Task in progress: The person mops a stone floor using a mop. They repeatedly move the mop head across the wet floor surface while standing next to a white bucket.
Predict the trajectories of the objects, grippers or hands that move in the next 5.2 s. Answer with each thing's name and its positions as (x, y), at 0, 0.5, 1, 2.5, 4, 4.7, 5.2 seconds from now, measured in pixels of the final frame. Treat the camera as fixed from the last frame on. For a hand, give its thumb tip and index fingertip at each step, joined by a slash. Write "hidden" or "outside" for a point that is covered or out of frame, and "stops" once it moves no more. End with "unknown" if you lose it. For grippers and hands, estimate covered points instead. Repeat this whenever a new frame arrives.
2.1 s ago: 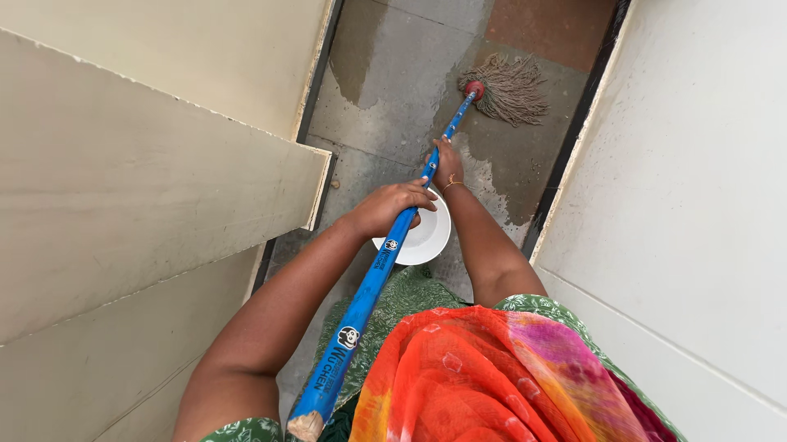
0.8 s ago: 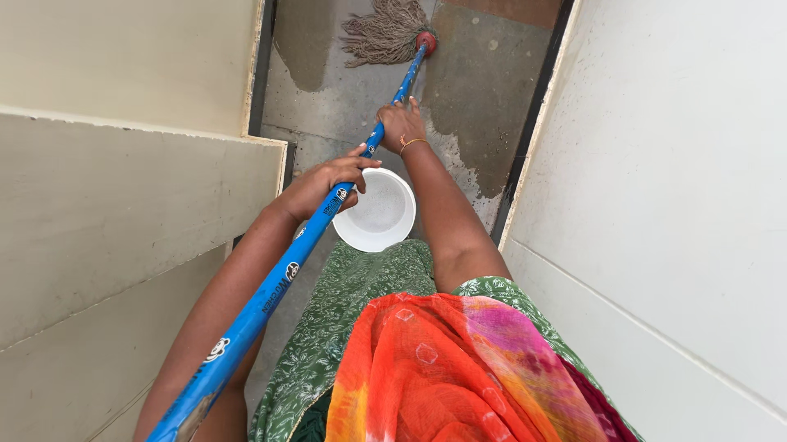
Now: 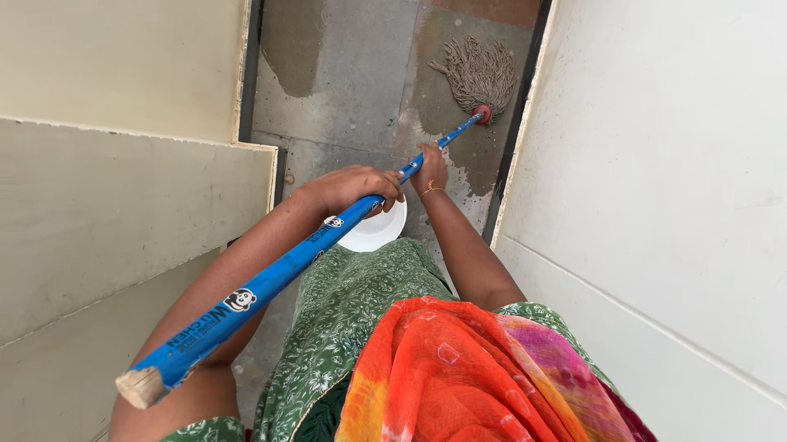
string mop with blue handle: (407, 172) (340, 148) (261, 216) (395, 199) (246, 220) (382, 183) (382, 219)
left hand: (379, 211)/(384, 210) (329, 201)/(331, 202) (242, 282)/(243, 275) (379, 230)/(402, 215) (223, 281)/(225, 273) (343, 229)/(353, 222) (340, 245)/(348, 248)
right hand: (412, 158)/(420, 145) (349, 127)/(344, 120) (281, 208)/(281, 198) (405, 182)/(411, 178) (266, 212)/(266, 202) (392, 179)/(396, 175) (394, 217)/(398, 215)

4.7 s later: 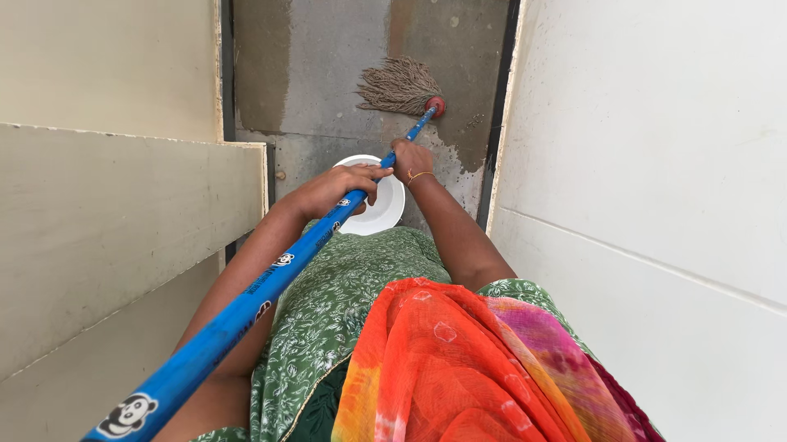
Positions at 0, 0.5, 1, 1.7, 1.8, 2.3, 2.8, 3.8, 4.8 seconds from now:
string mop with blue handle: (386, 163) (389, 200) (292, 205) (314, 204) (344, 190) (417, 191) (333, 177) (323, 155) (383, 187)
left hand: (358, 210)/(367, 203) (357, 227)/(365, 229) (268, 260)/(285, 257) (290, 259)/(295, 248) (321, 244)/(328, 234) (385, 217)/(392, 217) (316, 234)/(323, 233) (312, 221)/(316, 214) (359, 232)/(359, 231)
right hand: (392, 161)/(396, 157) (397, 199)/(400, 196) (304, 194)/(304, 185) (330, 193)/(333, 188) (358, 180)/(360, 176) (423, 190)/(430, 186) (343, 162)/(340, 153) (333, 145)/(330, 141) (386, 173)/(391, 161)

